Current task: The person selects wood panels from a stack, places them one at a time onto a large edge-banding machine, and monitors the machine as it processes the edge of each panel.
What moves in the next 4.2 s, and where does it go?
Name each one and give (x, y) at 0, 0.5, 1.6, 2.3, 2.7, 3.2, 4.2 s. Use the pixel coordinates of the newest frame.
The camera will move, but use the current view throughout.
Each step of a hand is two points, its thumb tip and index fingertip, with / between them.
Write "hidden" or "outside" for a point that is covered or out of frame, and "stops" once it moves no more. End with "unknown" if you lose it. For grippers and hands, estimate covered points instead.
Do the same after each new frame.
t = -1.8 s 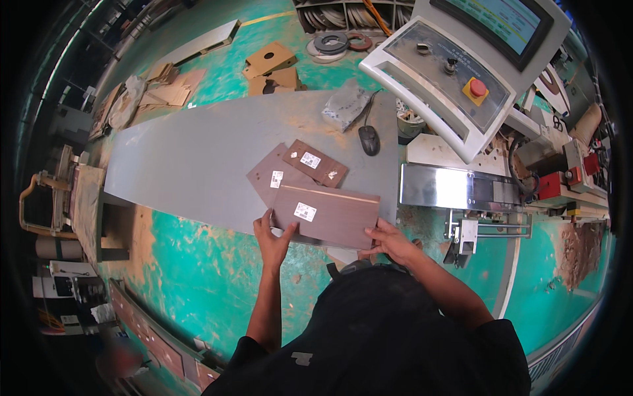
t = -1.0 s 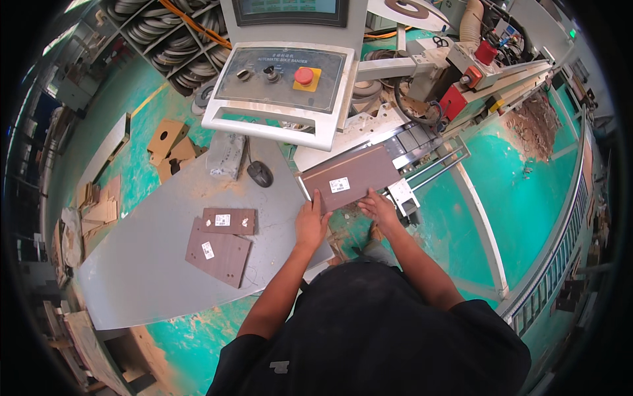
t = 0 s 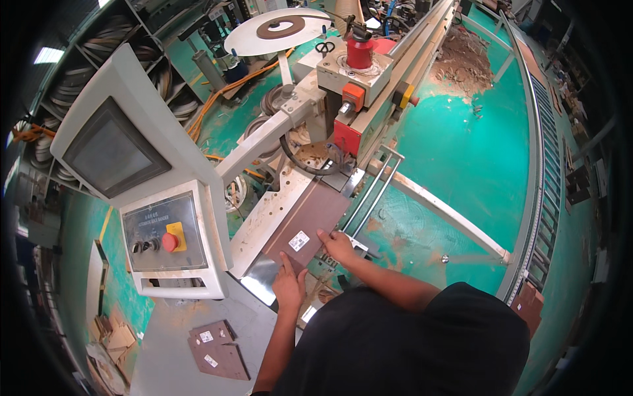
large rectangular brown wood panel: (308, 225) (334, 195) hidden hidden hidden hidden hidden
small narrow brown wood panel: (211, 335) (211, 335) (219, 325) (255, 342) (256, 340) (258, 339) (270, 329)
left hand: (306, 272)/(281, 255) (336, 232)/(309, 214) (222, 338)/(208, 321) (269, 350)/(244, 336) (269, 349)/(243, 335) (270, 349)/(243, 334) (254, 342)/(248, 340)
right hand: (319, 232)/(324, 246) (348, 189)/(351, 205) (331, 275)/(334, 273) (277, 329)/(269, 328) (275, 326)/(273, 324) (296, 319)/(291, 310) (296, 313)/(291, 304)

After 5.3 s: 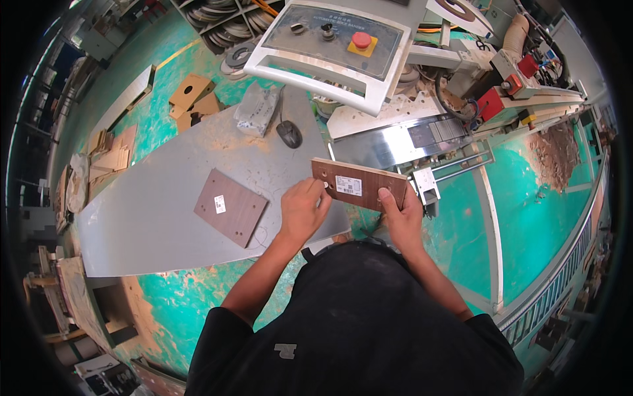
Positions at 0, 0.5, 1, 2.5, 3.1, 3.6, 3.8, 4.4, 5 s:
small narrow brown wood panel: (359, 185) (386, 178) (407, 182) (405, 136) (446, 125) hidden hidden hidden hidden
squarish brown wood panel with corner holes: (230, 207) (230, 207) (230, 207) (230, 207) (230, 207) (230, 207) (229, 204) (288, 214) (307, 216)
left hand: (323, 192)/(320, 191) (314, 185)/(312, 188) (363, 197)/(363, 198) (388, 155)/(386, 139) (446, 138)/(443, 127) (331, 184)/(318, 177) (237, 215)/(213, 219) (273, 214)/(247, 210) (295, 242)/(305, 249)
right hand: (383, 191)/(385, 184) (409, 187)/(409, 182) (419, 195)/(421, 189) (401, 147)/(398, 156) (447, 142)/(443, 150) (430, 177)/(428, 184) (406, 172)/(405, 179) (354, 225)/(359, 229) (347, 218)/(348, 213)

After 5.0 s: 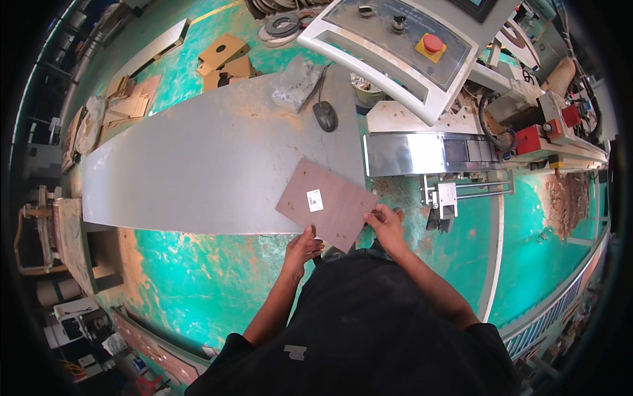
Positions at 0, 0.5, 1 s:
squarish brown wood panel with corner holes: (326, 204) (298, 188) (401, 184)
left hand: (309, 228)/(316, 236) (302, 226)/(298, 209) (382, 218)/(402, 199)
right hand: (366, 215)/(368, 210) (357, 212)/(368, 186) (411, 211)/(405, 205)

